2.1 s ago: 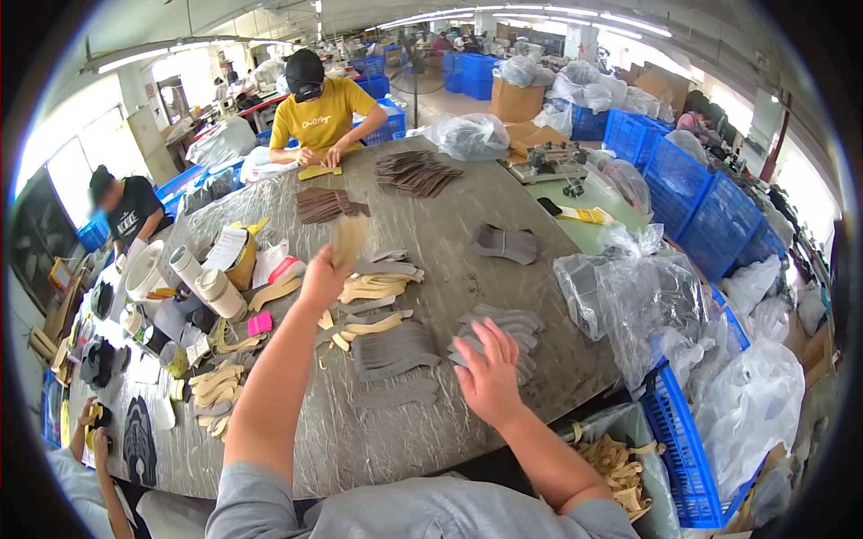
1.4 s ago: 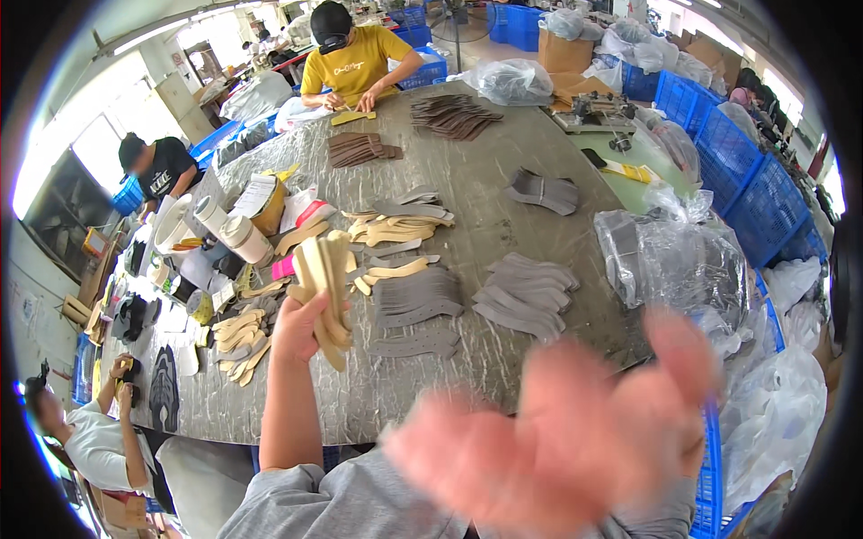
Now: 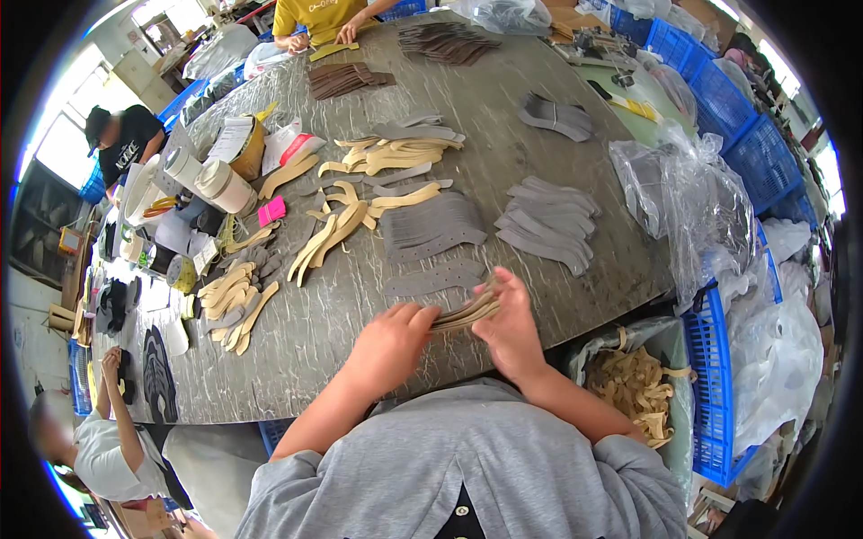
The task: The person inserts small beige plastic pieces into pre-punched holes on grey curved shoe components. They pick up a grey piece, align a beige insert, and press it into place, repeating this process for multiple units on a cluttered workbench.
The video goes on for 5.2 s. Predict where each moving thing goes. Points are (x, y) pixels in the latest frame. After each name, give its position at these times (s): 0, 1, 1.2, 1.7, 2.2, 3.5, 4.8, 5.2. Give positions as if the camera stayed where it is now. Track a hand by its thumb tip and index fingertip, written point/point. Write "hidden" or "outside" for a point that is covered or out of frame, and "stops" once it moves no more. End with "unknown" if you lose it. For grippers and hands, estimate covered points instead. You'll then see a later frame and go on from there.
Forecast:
stack of beige-backed curved strips: (462, 315) (453, 331) (459, 334) (469, 329) (466, 338) (403, 357) hidden (406, 338)
left hand: (434, 342)/(440, 307) (432, 342)/(442, 315) (439, 345)/(447, 321) (445, 325)/(445, 319) (446, 341)/(450, 327) (375, 277)/(396, 261) (453, 387)/(423, 282) (434, 353)/(422, 293)
right hand: (472, 323)/(482, 277) (468, 342)/(461, 298) (467, 346)/(463, 297) (469, 342)/(476, 289) (467, 349)/(467, 324) (418, 340)/(407, 348) (429, 337)/(428, 333) (429, 339)/(430, 343)

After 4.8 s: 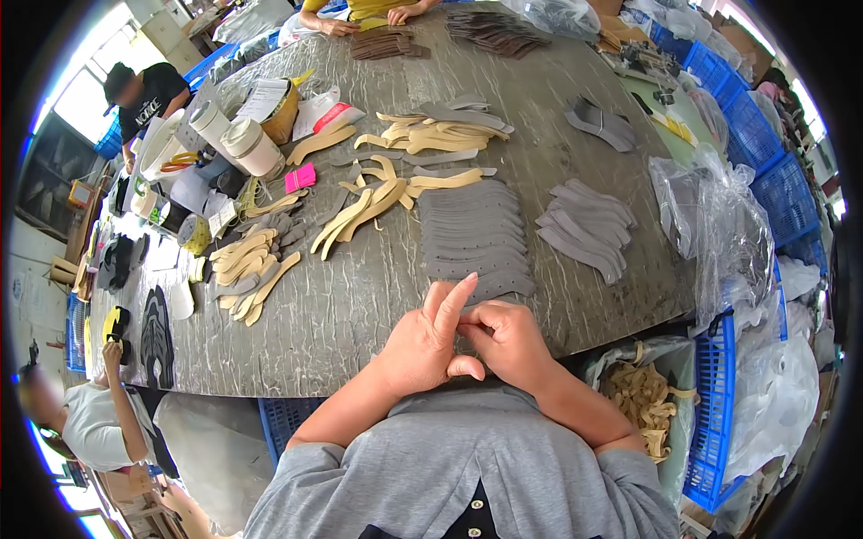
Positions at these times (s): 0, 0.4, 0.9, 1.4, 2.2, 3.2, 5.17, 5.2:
grey curved strip: hidden hidden (471, 315) (478, 321) (469, 317) (597, 261) (584, 257) (584, 257)
beige backing paper strip: hidden hidden (509, 299) (548, 364) hidden hidden (503, 383) (503, 382)
left hand: (486, 384)/(467, 272) (471, 347)/(464, 283) (447, 312)/(443, 308) (425, 317)/(420, 317) (425, 316)/(421, 312) (477, 335)/(460, 282) (491, 383)/(496, 299) (488, 372)/(492, 297)
right hand: (463, 329)/(462, 325) (464, 331)/(464, 335) (523, 289)/(520, 290) (520, 320)/(529, 313) (512, 318)/(518, 310) (532, 273)/(531, 269) (469, 342)/(467, 341) (469, 341)/(468, 342)

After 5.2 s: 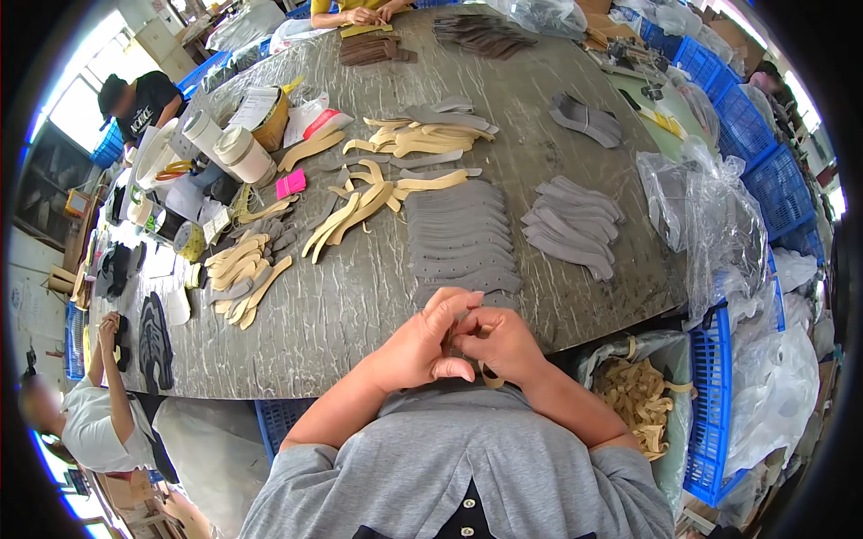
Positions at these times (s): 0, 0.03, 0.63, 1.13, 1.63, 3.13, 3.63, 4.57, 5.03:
grey curved strip: hidden hidden (475, 306) (469, 307) (466, 308) (552, 244) (562, 265) stops
beige backing paper strip: (491, 379) (490, 378) (531, 329) (527, 311) (523, 298) (625, 294) hidden hidden hidden
left hand: (476, 378)/(479, 295) (473, 367)/(475, 293) (432, 313)/(432, 304) (415, 310)/(412, 312) (421, 313)/(416, 314) (437, 300)/(427, 263) (483, 370)/(464, 272) (477, 372)/(473, 283) (474, 385)/(478, 285)
right hand: (455, 339)/(454, 338) (456, 338)/(455, 339) (553, 265)/(551, 270) (517, 304)/(525, 298) (507, 299)/(518, 291) (558, 254)/(562, 245) (457, 332)/(451, 326) (450, 333)/(447, 334) (452, 341)/(449, 340)

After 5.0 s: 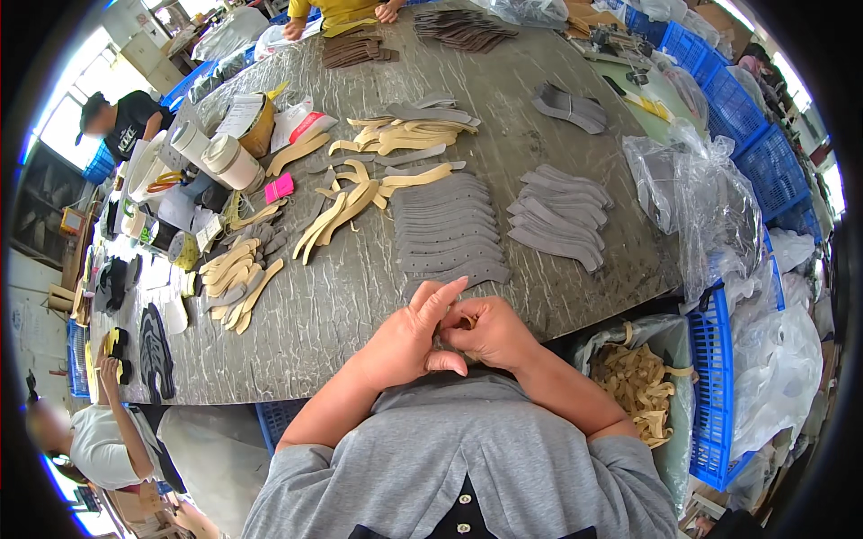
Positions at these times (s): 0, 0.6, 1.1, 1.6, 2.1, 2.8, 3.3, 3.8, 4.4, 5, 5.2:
grey curved strip: hidden (451, 305) (442, 271) (405, 284) (442, 313) (443, 311) (428, 315) (428, 323) (526, 259) stops
left hand: (466, 377)/(463, 277) (427, 315)/(431, 307) (394, 287)/(388, 280) (368, 311)/(364, 308) (406, 325)/(401, 322) (406, 326)/(402, 324) (408, 325)/(403, 322) (416, 326)/(415, 318) (450, 381)/(426, 260) (462, 390)/(450, 277) (454, 389)/(448, 277)
right hand: (442, 335)/(440, 334) (513, 295)/(510, 294) (610, 329)/(618, 329) (449, 305)/(464, 252) (497, 305)/(503, 302) (497, 304)/(500, 303) (475, 328)/(439, 322) (461, 316)/(449, 308) (435, 323)/(434, 317) (442, 336)/(436, 332) (436, 339)/(433, 333)

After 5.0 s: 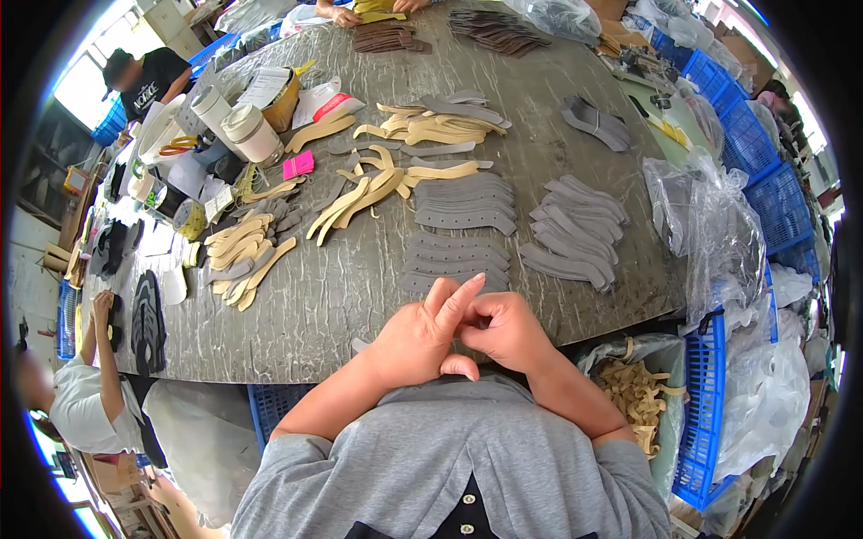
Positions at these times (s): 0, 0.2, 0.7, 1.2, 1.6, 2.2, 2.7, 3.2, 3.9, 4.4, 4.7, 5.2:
stack of beige-backed curved strips: hidden hidden (401, 374) hidden hidden hidden hidden hidden hidden hidden hidden (447, 326)
grey curved strip: hidden hidden (434, 344) (466, 298) (463, 303) (458, 304) (452, 305) (457, 303) (561, 265) stops
beige backing paper strip: hidden hidden hidden (547, 282) (526, 336) (512, 334) hidden hidden hidden (491, 364) (488, 367) (482, 370)
left hand: (476, 388)/(477, 274) (472, 387)/(475, 274) (448, 309)/(459, 283) (411, 307)/(407, 302) (412, 317)/(408, 315) (413, 314)/(408, 311) (414, 313)/(409, 312) (414, 308)/(410, 308) (497, 359)/(483, 269) (482, 377)/(479, 268) (478, 386)/(481, 276) (476, 355)/(479, 280)
right hand: (459, 333)/(453, 328) (453, 335)/(450, 329) (465, 316)/(466, 321) (596, 254)/(600, 257) (505, 300)/(514, 290) (499, 299)/(507, 296) (493, 308)/(484, 297) (500, 308)/(490, 293) (477, 326)/(472, 316) (458, 332)/(454, 331) (459, 334)/(454, 329) (463, 329)/(461, 332)

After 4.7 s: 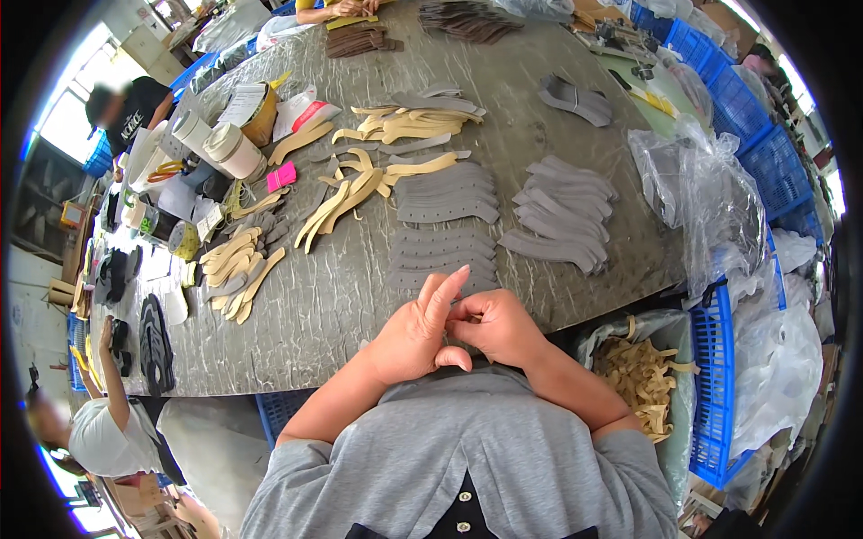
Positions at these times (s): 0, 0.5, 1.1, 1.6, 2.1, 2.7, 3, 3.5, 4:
stack of beige-backed curved strips: hidden (432, 320) (387, 355) (359, 375) hidden hidden hidden hidden hidden
grey curved strip: hidden hidden (469, 290) (451, 294) (447, 297) (447, 297) (439, 298) (488, 278) (548, 225)
beige backing paper strip: (480, 358) (473, 362) (514, 347) (543, 336) (511, 331) hidden hidden hidden hidden
left hand: (469, 379)/(462, 267) (463, 348)/(461, 272) (415, 297)/(413, 293) (396, 306)/(393, 305) (403, 306)/(398, 306) (405, 304)/(398, 303) (404, 304)/(398, 303) (414, 294)/(411, 282) (434, 306)/(428, 267)
right hand: (448, 327)/(444, 323) (451, 322)/(449, 325) (559, 253)/(560, 254) (503, 281)/(510, 277) (489, 285)/(496, 279) (488, 285)/(486, 278) (483, 308)/(458, 294) (525, 274)/(524, 260) (573, 231)/(580, 222)

